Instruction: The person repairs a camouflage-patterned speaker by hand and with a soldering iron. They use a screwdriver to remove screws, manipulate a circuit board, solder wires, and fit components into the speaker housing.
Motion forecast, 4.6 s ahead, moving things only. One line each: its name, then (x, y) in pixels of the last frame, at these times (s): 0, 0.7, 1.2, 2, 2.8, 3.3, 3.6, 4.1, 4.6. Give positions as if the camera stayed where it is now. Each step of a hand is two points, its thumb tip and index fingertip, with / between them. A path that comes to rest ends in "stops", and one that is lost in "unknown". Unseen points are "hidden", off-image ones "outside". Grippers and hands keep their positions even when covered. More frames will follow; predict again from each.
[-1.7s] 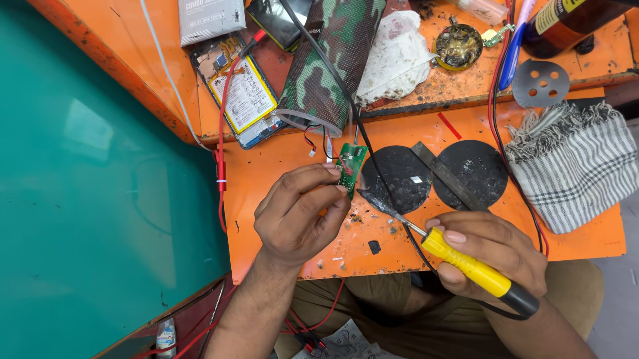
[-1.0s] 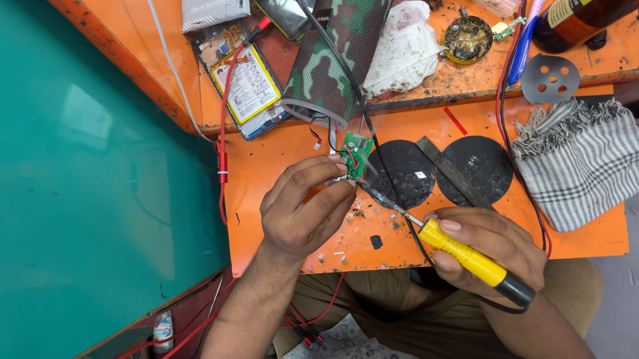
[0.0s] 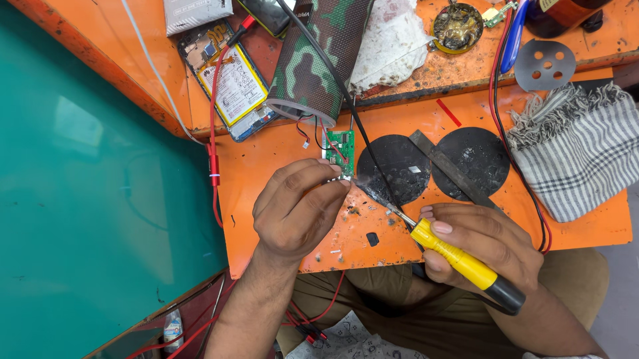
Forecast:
yellow-handled soldering iron: (439, 245) (441, 243) (445, 245) (444, 246) (442, 247) (439, 248) (456, 255) (547, 124) (511, 82)
small green circuit board: (339, 154) (343, 155) (346, 156) (344, 157) (342, 157) (343, 157) (344, 158) (351, 162) (352, 170)
left hand: (348, 179)/(341, 183) (346, 182)/(338, 187) (347, 179)/(334, 193) (346, 180)/(330, 198) (347, 181)/(330, 201) (345, 180)/(329, 202) (346, 180)/(329, 201) (352, 183)/(346, 188) (346, 180)/(349, 179)
right hand: (422, 247)/(442, 220) (428, 246)/(443, 218) (429, 248)/(445, 219) (429, 247)/(446, 221) (425, 246)/(444, 222) (423, 249)/(442, 223) (439, 255)/(462, 230) (524, 135)/(554, 118) (495, 83)/(515, 64)

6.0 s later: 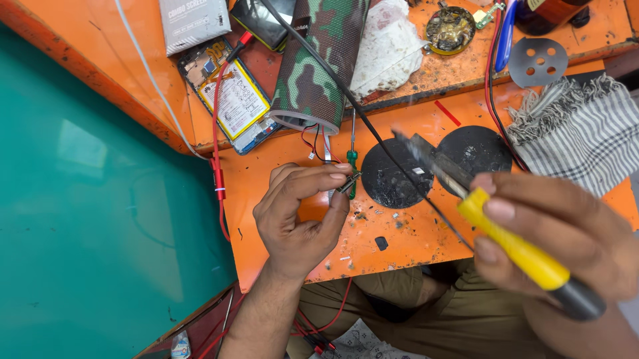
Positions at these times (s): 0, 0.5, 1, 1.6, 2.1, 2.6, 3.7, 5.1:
yellow-handled soldering iron: (491, 217) (439, 257) (436, 254) (434, 255) (435, 256) (440, 252) (449, 254) (440, 255)
left hand: (341, 189)/(336, 181) (340, 194)/(335, 179) (343, 193)/(334, 183) (342, 196)/(335, 187) (341, 197)/(335, 188) (340, 195)/(335, 189) (347, 197)/(340, 197) (341, 197)/(332, 190)
right hand: (477, 225)/(506, 199) (436, 260)/(445, 242) (430, 258)/(438, 239) (429, 258)/(438, 242) (429, 257)/(438, 242) (433, 258)/(444, 230) (450, 260)/(458, 231) (432, 262)/(445, 237)

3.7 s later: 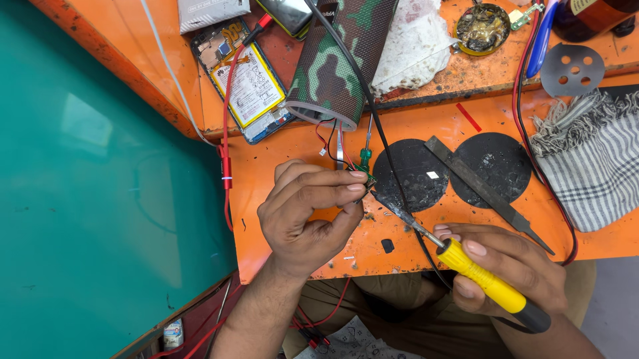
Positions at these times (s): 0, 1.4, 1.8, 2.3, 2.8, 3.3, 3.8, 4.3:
yellow-handled soldering iron: (460, 260) (450, 260) (446, 259) (446, 260) (479, 273) (463, 237) (449, 241) (426, 223)
small green circuit board: (361, 183) (357, 186) (355, 187) (356, 187) (344, 163) (327, 153) (321, 166) (327, 172)
left hand: (360, 193)/(354, 192) (353, 193)/(346, 184) (352, 193)/(344, 186) (350, 192)/(345, 189) (351, 188)/(352, 194) (344, 186)/(334, 174) (319, 198)/(283, 164) (314, 197)/(282, 165)
right hand: (461, 266)/(472, 238) (441, 267)/(458, 242) (438, 267)/(454, 243) (439, 263)/(451, 244) (475, 290)/(492, 256) (462, 271)/(482, 241) (460, 247)/(453, 219) (415, 224)/(414, 201)

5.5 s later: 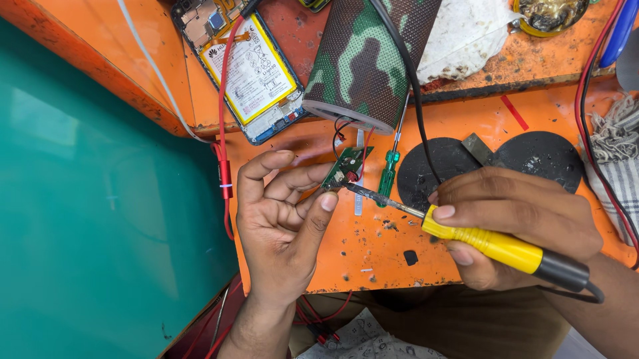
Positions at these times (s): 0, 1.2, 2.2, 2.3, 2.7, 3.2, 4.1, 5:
yellow-handled soldering iron: (464, 233) (628, 78) (511, 263) (494, 259) (475, 245) (475, 238) (475, 244) (481, 218)
left hand: (327, 196)/(290, 155) (336, 196)/(324, 154) (341, 200)/(333, 164) (342, 199)/(334, 163) (343, 200)/(333, 163) (342, 200)/(334, 163) stops
right hand: (449, 224)/(446, 201) (619, 76)/outside (512, 268)/(525, 239) (480, 259)/(496, 232) (453, 240)/(466, 216) (455, 229)/(468, 207) (461, 240)/(464, 216) (462, 216)/(466, 189)

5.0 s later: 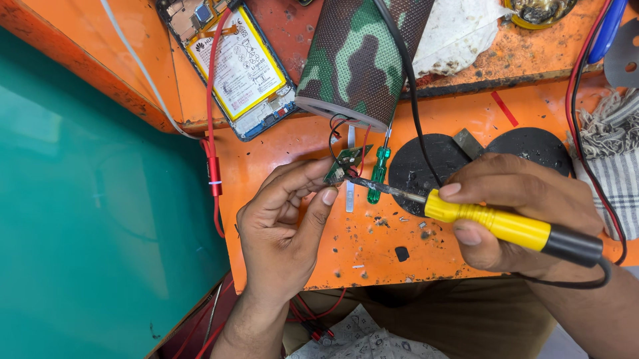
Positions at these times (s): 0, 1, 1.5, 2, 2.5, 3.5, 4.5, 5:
yellow-handled soldering iron: (471, 215) (475, 209) (475, 210) (483, 215) (544, 239) hidden hidden hidden
small green circuit board: (346, 165) (343, 165) (343, 163) (342, 162) (341, 162) (350, 110) (340, 101) (323, 102)
left hand: (330, 195)/(324, 164) (329, 196)/(319, 163) (330, 194)/(321, 162) (329, 192)/(321, 160) (328, 194)/(319, 157) (343, 141)/(328, 103) (335, 135)/(321, 100) (320, 138)/(305, 107)
right hand: (453, 214)/(457, 185) (453, 214)/(461, 178) (454, 216)/(462, 180) (465, 223)/(470, 185) (567, 262)/(558, 214) unknown

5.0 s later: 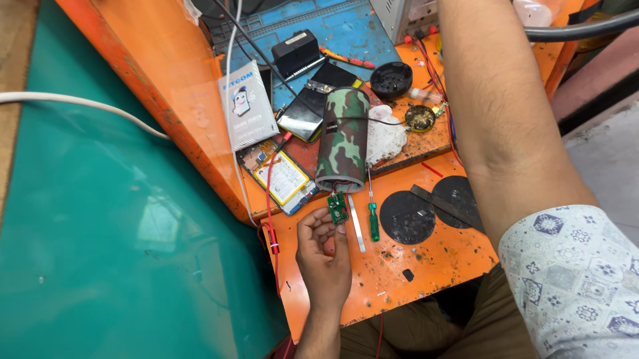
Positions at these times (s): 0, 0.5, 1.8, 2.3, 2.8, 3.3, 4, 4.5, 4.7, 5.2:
small green circuit board: (337, 207) (336, 207) (468, 163) outside outside (494, 224) (405, 198) (386, 210) (385, 204) (382, 216)
camouflage cylindrical speaker: (343, 140) (343, 140) (382, 166) outside outside (471, 212) (468, 200) (463, 200) (462, 198) (462, 203)
round black speaker end cap: (390, 80) (390, 80) (390, 80) (390, 80) (390, 84) (409, 249) (378, 224) (377, 217) stops
left hand: (341, 227)/(329, 213) (339, 226)/(323, 207) (309, 251)/(294, 230) (392, 202)/(370, 181) (410, 99)/(379, 66) (428, 278)/(394, 227) (382, 247)/(370, 187) (377, 234)/(374, 192) (389, 249)/(364, 189) (382, 243)/(367, 187)
right hand: (360, 13)/outside (353, 99)/(335, 88) (396, 173)/(406, 170) outside outside (487, 223)/(491, 200) (392, 209)/(407, 187) (390, 226)/(390, 200) (391, 220)/(386, 198) (390, 231)/(389, 209)

